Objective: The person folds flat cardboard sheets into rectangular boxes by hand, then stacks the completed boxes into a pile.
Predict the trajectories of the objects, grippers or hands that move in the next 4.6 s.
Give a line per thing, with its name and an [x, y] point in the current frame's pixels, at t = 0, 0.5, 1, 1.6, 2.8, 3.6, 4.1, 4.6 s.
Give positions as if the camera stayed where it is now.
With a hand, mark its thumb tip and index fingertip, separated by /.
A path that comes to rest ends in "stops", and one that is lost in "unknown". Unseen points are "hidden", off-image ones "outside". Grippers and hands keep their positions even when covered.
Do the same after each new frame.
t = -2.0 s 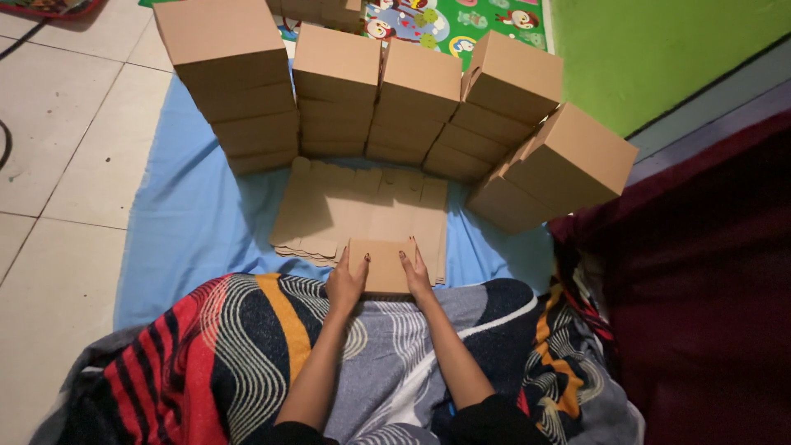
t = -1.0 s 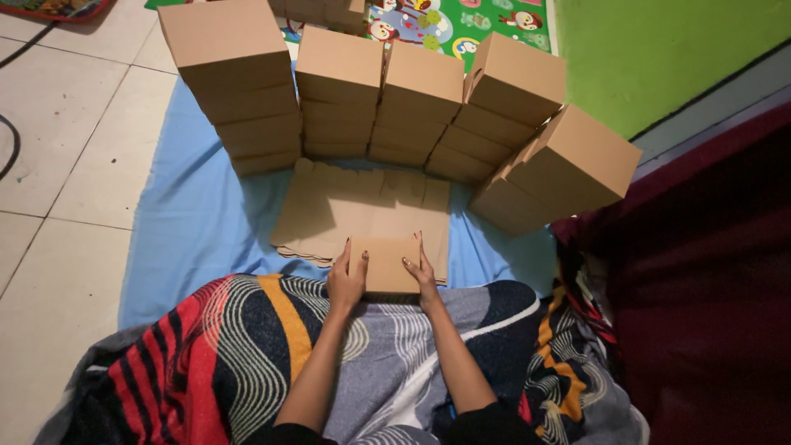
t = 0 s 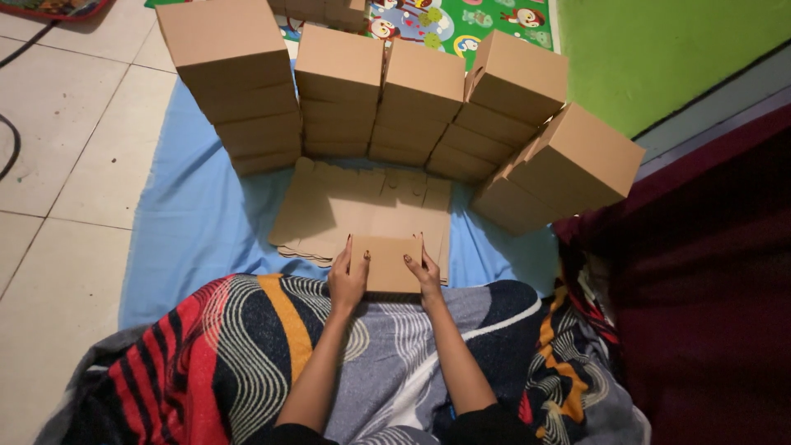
folded brown cardboard box: [386, 265] [388, 264] [382, 262] [383, 246] [432, 54] [432, 47] [433, 54] [433, 54]
left hand: [369, 258]/[353, 237] [369, 259]/[352, 237] [363, 251]/[348, 239] [350, 247]/[342, 234] [370, 263]/[367, 248] [369, 265]/[370, 253] [328, 260]/[310, 246] [298, 246]/[270, 236]
right hand: [406, 257]/[418, 238] [409, 256]/[414, 244] [404, 256]/[410, 241] [403, 264]/[405, 259] [446, 58]/[445, 58] [441, 47]/[447, 77] [432, 282]/[437, 273] [402, 284]/[416, 254]

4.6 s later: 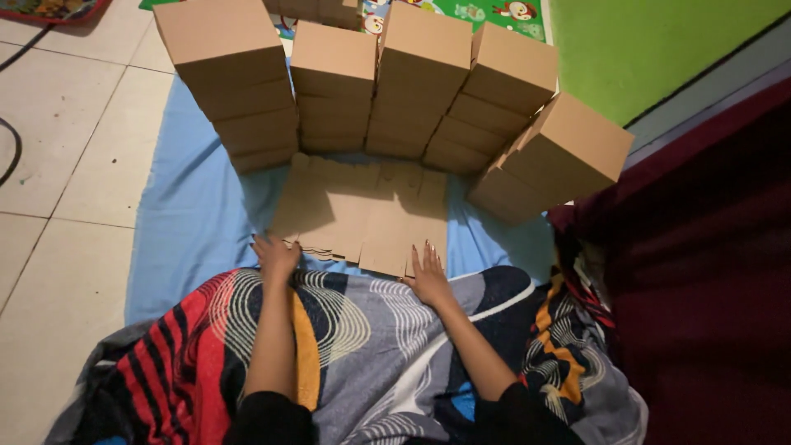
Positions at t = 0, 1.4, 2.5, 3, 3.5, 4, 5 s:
left hand: [297, 244]/[269, 235] [294, 241]/[277, 233] [292, 241]/[276, 233] [290, 241]/[276, 233] [289, 241]/[277, 234] [290, 240]/[277, 233] [280, 230]/[267, 219]

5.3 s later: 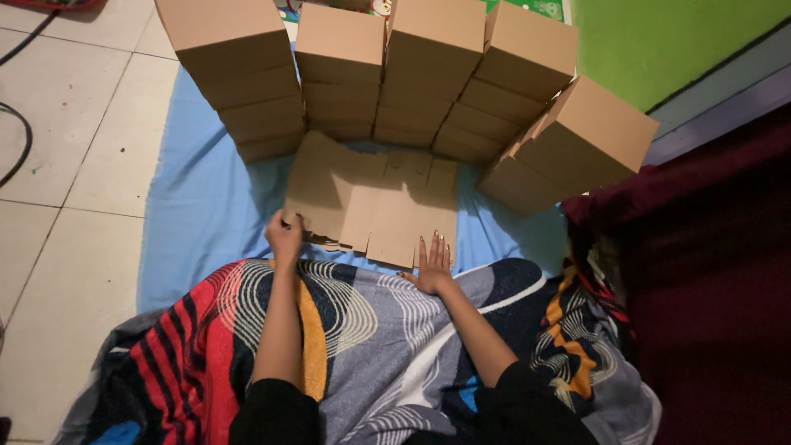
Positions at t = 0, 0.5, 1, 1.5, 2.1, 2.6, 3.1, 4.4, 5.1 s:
die-cut cardboard box sheet: [374, 203] [377, 203] [378, 202] [378, 204] [375, 195] [374, 196] [416, 179] [409, 197] [410, 194]
left hand: [298, 216]/[291, 212] [306, 219]/[304, 208] [316, 216]/[304, 201] [311, 227]/[310, 199] [313, 212]/[311, 216] [309, 222]/[307, 230] [353, 176]/[348, 174] [356, 235]/[355, 235] [353, 229]/[350, 233]
right hand: [400, 272]/[422, 238] [399, 272]/[422, 239] [399, 271]/[421, 238] [400, 273]/[422, 240] [403, 272]/[418, 237] [414, 249]/[437, 231] [431, 239]/[427, 228] [400, 252]/[413, 251] [393, 247]/[388, 246]

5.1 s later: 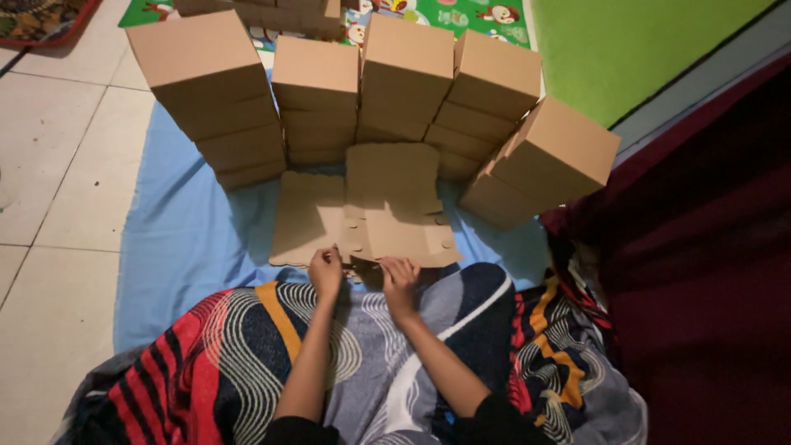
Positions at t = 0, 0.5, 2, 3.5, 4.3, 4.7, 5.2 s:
left hand: [338, 250]/[336, 254] [358, 256]/[355, 259] [373, 268]/[374, 266] [377, 263]/[375, 258] [381, 257]/[376, 236] [419, 283]/[414, 282] [414, 277]/[410, 281]
right hand: [379, 266]/[375, 265] [375, 266]/[375, 267] [386, 266]/[384, 263] [440, 258]/[457, 248] [429, 260]/[429, 257] [428, 257]/[422, 256] [429, 264]/[438, 258]

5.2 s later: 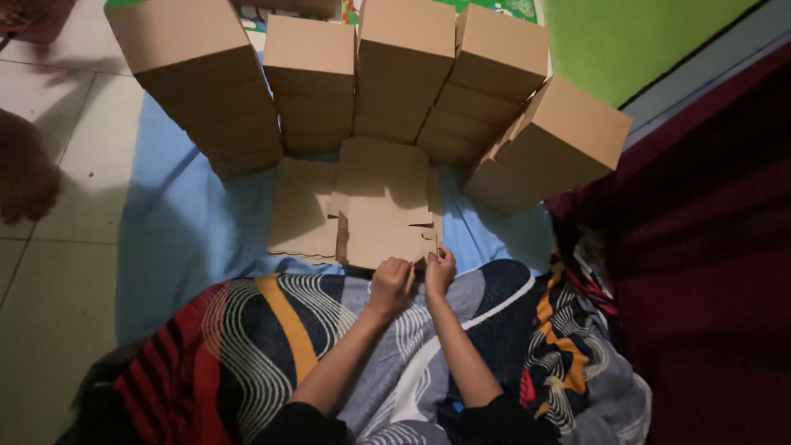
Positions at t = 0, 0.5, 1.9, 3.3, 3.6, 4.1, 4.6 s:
left hand: [415, 269]/[411, 273] [410, 265]/[408, 273] [410, 269]/[411, 262] [404, 276]/[406, 271] [399, 277]/[402, 272] [402, 290]/[402, 273] [327, 275]/[314, 263]
right hand: [431, 254]/[440, 248] [426, 252]/[434, 253] [417, 262]/[419, 259] [405, 262]/[411, 259] [400, 260]/[408, 260] [406, 265]/[411, 262] [436, 326]/[433, 318]

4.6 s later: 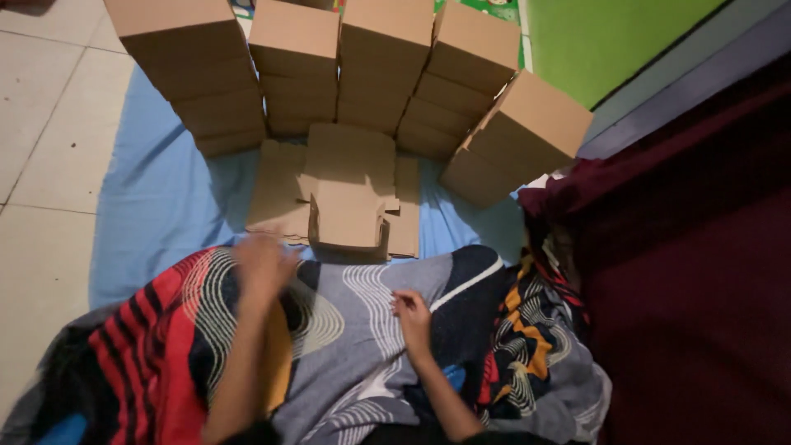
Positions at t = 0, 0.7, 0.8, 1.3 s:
multicolored patterned blanket: [344, 346] [322, 348] [325, 350] [347, 345]
left hand: [292, 250]/[280, 237] [106, 367]/[106, 382] [105, 366]/[105, 382] [82, 384]/[81, 400]
right hand: [398, 303]/[395, 295] [493, 291]/[488, 287] [500, 298]/[488, 288] [513, 318]/[507, 312]

